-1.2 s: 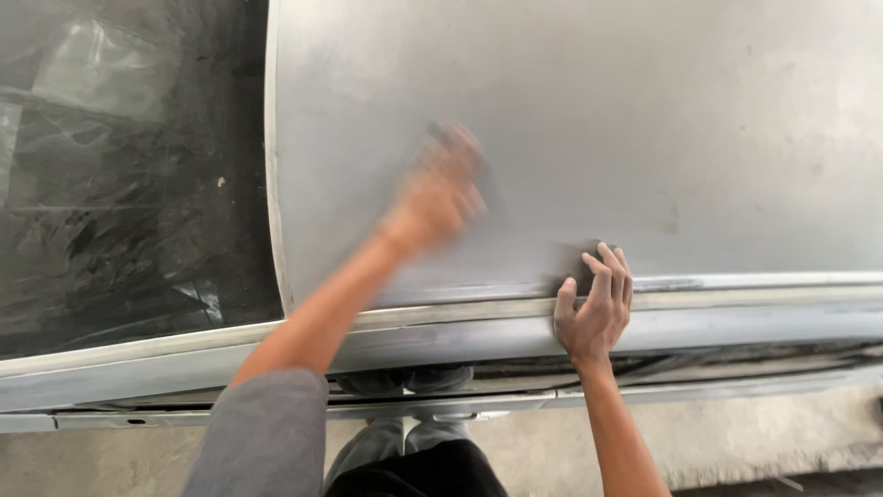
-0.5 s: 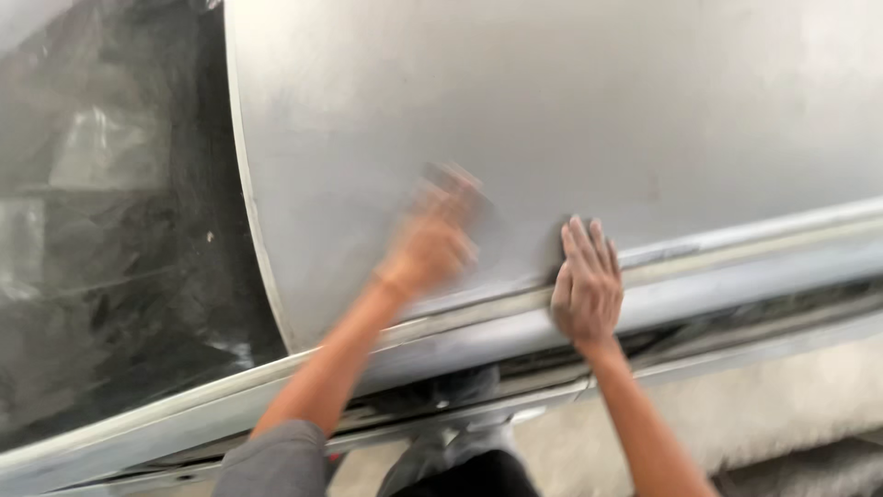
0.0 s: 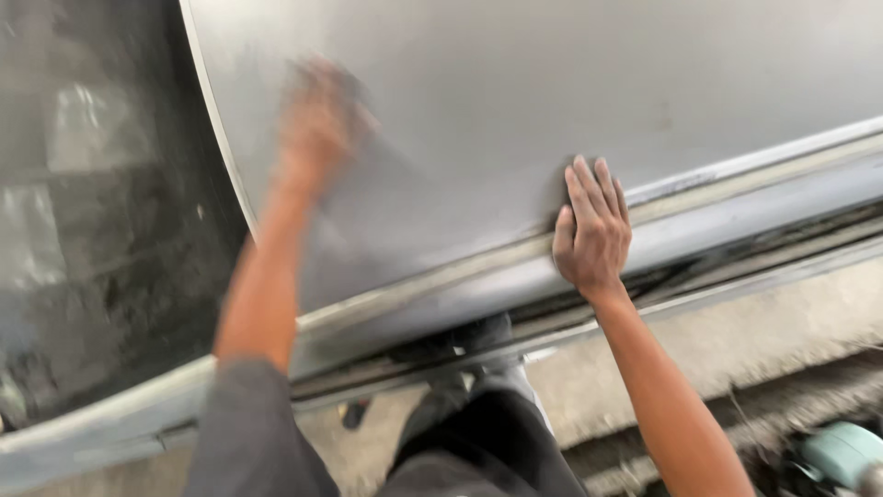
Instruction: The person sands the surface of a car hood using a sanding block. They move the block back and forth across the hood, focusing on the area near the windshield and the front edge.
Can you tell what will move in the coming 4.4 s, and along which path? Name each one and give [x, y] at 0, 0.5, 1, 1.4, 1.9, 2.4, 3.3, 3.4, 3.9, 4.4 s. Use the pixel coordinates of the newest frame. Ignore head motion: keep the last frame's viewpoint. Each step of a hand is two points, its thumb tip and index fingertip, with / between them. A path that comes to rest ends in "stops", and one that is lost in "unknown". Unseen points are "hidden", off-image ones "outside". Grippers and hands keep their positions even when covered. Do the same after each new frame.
dark gray sanding pad: [331, 94] [349, 115] [293, 129] [235, 79] [263, 99] [261, 93] [262, 84] [259, 85] [247, 71] [263, 112]
left hand: [381, 113]/[347, 66] [310, 77]/[248, 28] [339, 144]/[294, 91] [296, 80]/[235, 45] [295, 101]/[241, 70] [309, 102]/[271, 73] [305, 85]/[265, 48] [309, 89]/[264, 51] [291, 65]/[228, 40] [292, 90]/[229, 65]

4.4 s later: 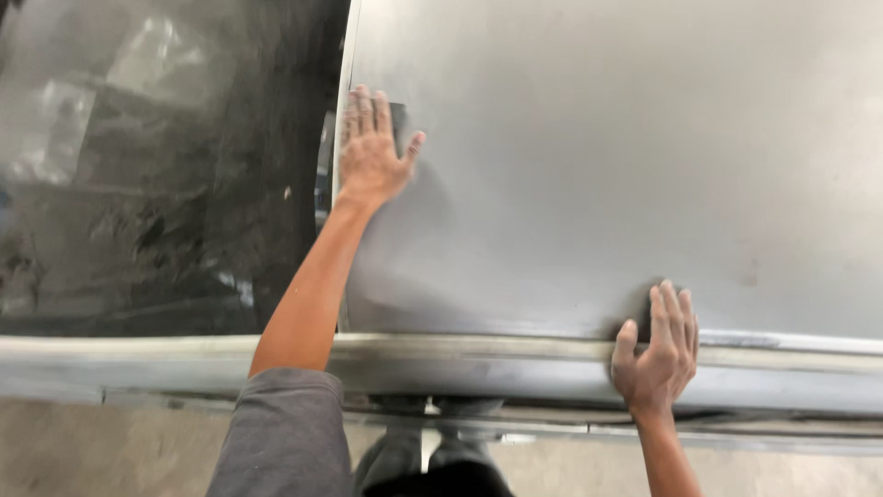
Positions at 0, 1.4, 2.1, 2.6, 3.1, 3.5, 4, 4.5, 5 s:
dark gray sanding pad: [384, 130] [436, 236] [441, 234] [430, 210] [503, 234] [483, 180] [549, 244] [505, 254] [411, 288]
left hand: [420, 123]/[372, 80] [461, 257]/[441, 206] [460, 255]/[441, 208] [455, 253]/[434, 210] [515, 265]/[528, 215] [518, 237]/[544, 204] [532, 243]/[560, 225] [489, 281]/[527, 259] [429, 275]/[415, 226]
right hand: [633, 325]/[654, 289] [681, 358]/[703, 323] [655, 346]/[683, 314] [633, 318]/[652, 283] [656, 324]/[661, 292] [656, 332]/[661, 303] [665, 338]/[669, 307] [657, 331]/[649, 313] [652, 330]/[648, 313]

